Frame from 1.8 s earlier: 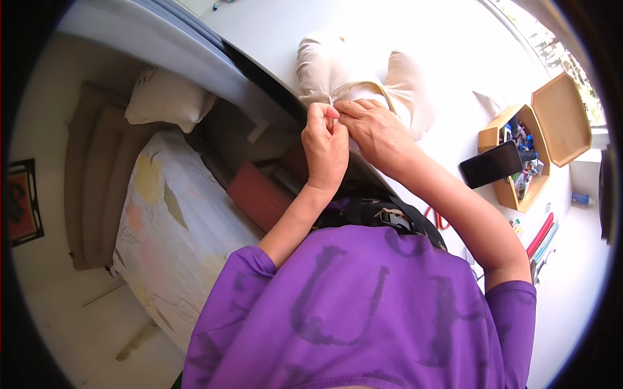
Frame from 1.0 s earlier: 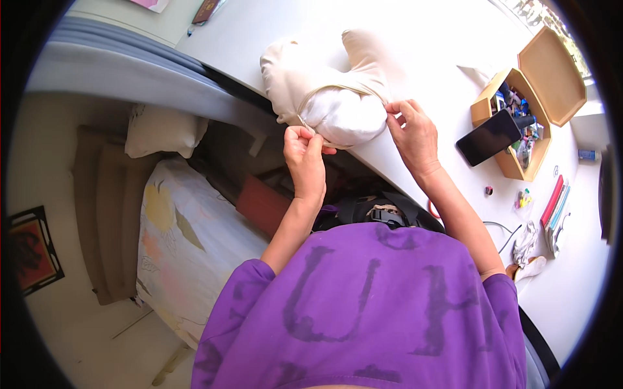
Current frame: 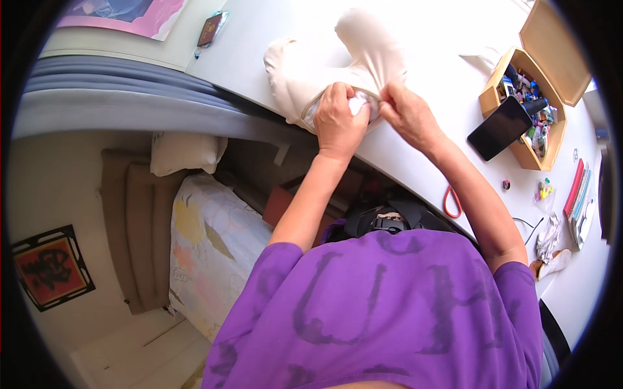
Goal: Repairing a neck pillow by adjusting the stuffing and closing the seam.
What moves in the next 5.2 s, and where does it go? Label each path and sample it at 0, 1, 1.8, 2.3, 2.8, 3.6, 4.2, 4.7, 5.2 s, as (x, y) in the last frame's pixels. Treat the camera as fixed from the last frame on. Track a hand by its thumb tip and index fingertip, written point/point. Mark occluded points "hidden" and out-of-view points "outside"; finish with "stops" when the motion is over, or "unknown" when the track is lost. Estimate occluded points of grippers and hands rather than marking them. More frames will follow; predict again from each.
cream U-shaped neck pillow: (336, 76) (353, 78) (354, 90) (362, 88) (357, 92) (353, 93) (350, 92) (348, 89) (362, 94)
left hand: (362, 104)/(349, 94) (379, 104)/(360, 93) (378, 94)/(375, 75) (384, 94)/(377, 93) (403, 96)/(392, 100) (404, 93)/(393, 99) (399, 82)/(390, 88) (379, 65)/(368, 76) (334, 42)/(350, 57)
right hand: (386, 105)/(389, 101) (394, 122)/(390, 128) (403, 122)/(406, 123) (412, 114)/(415, 105) (404, 124)/(397, 108) (399, 111)/(391, 92) (373, 89)/(368, 73) (369, 82)/(359, 62) (367, 73)/(368, 51)

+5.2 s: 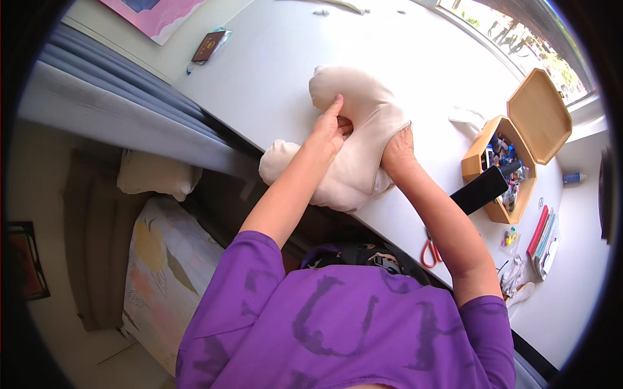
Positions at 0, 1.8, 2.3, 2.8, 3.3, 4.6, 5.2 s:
cream U-shaped neck pillow: (355, 148) (365, 159) (371, 171) (369, 165) (367, 165) (360, 160) (356, 154)
left hand: (339, 92)/(346, 107) (376, 103)/(382, 119) (381, 115)/(379, 129) (401, 143)/(391, 152) (396, 132)/(393, 146) (411, 176)/(391, 154) (384, 160)/(381, 158)
right hand: (366, 129)/(370, 107) (390, 165)/(384, 139) (398, 208)/(408, 182) (386, 168)/(397, 151) (385, 155)/(387, 132) (401, 186)/(399, 180) (407, 182)/(392, 168)

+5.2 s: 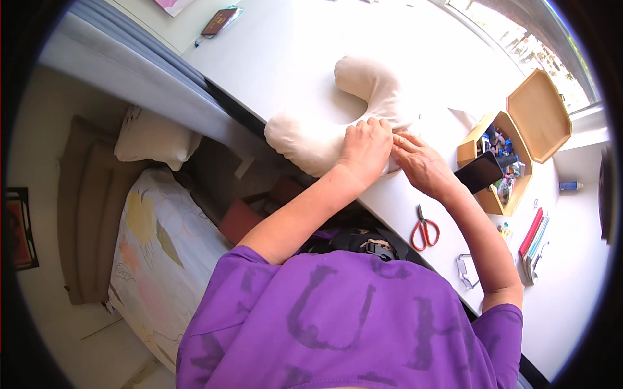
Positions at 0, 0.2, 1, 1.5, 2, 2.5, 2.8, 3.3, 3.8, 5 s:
cream U-shaped neck pillow: (352, 126) (356, 126) (369, 146) (375, 147) (380, 145) (377, 150) (378, 153) (372, 152) (373, 151) (346, 123)
left hand: (379, 135)/(377, 132) (392, 142)/(383, 140) (377, 183)/(373, 179) (387, 102)/(380, 106) (378, 94)/(376, 98) (380, 110)/(376, 99) (379, 107)/(375, 103) (370, 112)/(376, 110) (389, 92)/(369, 82) (314, 101)/(311, 94)
right hand: (401, 158)/(387, 143) (400, 158)/(387, 147) (393, 106)/(396, 92) (397, 113)/(412, 97) (425, 73)/(416, 85) (401, 64)/(407, 85) (416, 66)/(405, 82) (389, 67)/(402, 85) (387, 86)/(406, 66) (341, 67)/(339, 68)

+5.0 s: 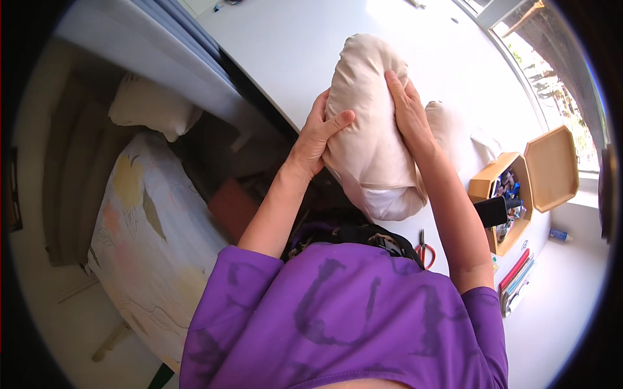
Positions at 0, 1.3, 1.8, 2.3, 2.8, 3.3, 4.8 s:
cream U-shaped neck pillow: (375, 136) (404, 143) (402, 138) (396, 136) (383, 126) (388, 115) (427, 193)
left hand: (352, 108)/(342, 93) (374, 146)/(371, 141) (388, 159)/(387, 152) (369, 153)/(368, 147) (383, 161)/(380, 157) (340, 122)/(322, 97) (412, 181)/(416, 177)
right hand: (385, 74)/(378, 71) (374, 179)/(383, 152) (382, 162)/(384, 165) (378, 162)/(374, 160) (359, 159)/(361, 149) (394, 155)/(391, 138) (438, 218)/(461, 195)

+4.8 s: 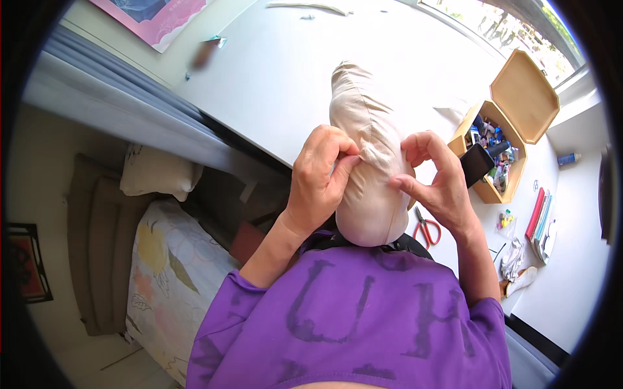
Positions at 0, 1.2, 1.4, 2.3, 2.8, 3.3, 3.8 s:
cream U-shaped neck pillow: (370, 160) (388, 151) (389, 152) (387, 143) (382, 142) (380, 141) (382, 135)
left hand: (355, 156)/(353, 151) (363, 177)/(362, 165) (362, 180)/(362, 173) (352, 151)/(352, 146) (348, 150)/(351, 144) (349, 150)/(355, 143) (343, 148)/(343, 144)
right hand: (391, 177)/(405, 150) (402, 210)/(405, 207) (405, 214)/(408, 211) (427, 149)/(428, 139) (411, 146)/(413, 139) (410, 142)/(411, 132) (415, 146)/(423, 142)

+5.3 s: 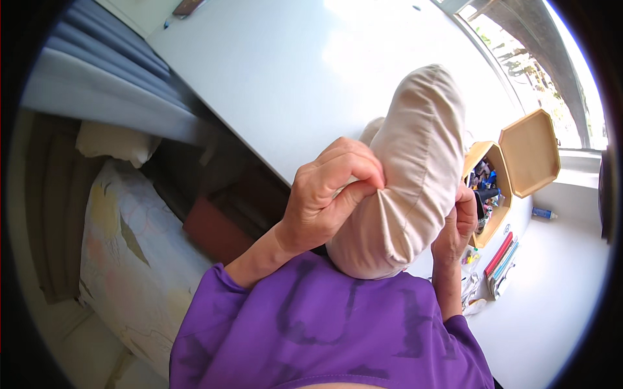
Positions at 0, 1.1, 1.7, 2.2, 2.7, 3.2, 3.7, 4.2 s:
cream U-shaped neck pillow: (407, 175) (416, 193) (418, 191) (401, 202) (390, 203) (401, 206) (417, 211) (399, 202)
left hand: (377, 187)/(375, 188) (374, 237)/(378, 220) (379, 249)/(391, 250) (369, 252)/(371, 253) (349, 250)/(356, 252) (441, 184)/(392, 109) (413, 229)/(399, 168) (406, 221)/(385, 158)
right hand: (445, 200)/(447, 196) (421, 235)/(425, 237) (425, 228)/(428, 234) (439, 239)/(442, 217) (403, 222)/(403, 149) (397, 259)/(381, 187) (492, 207)/(438, 123) (415, 234)/(399, 168)

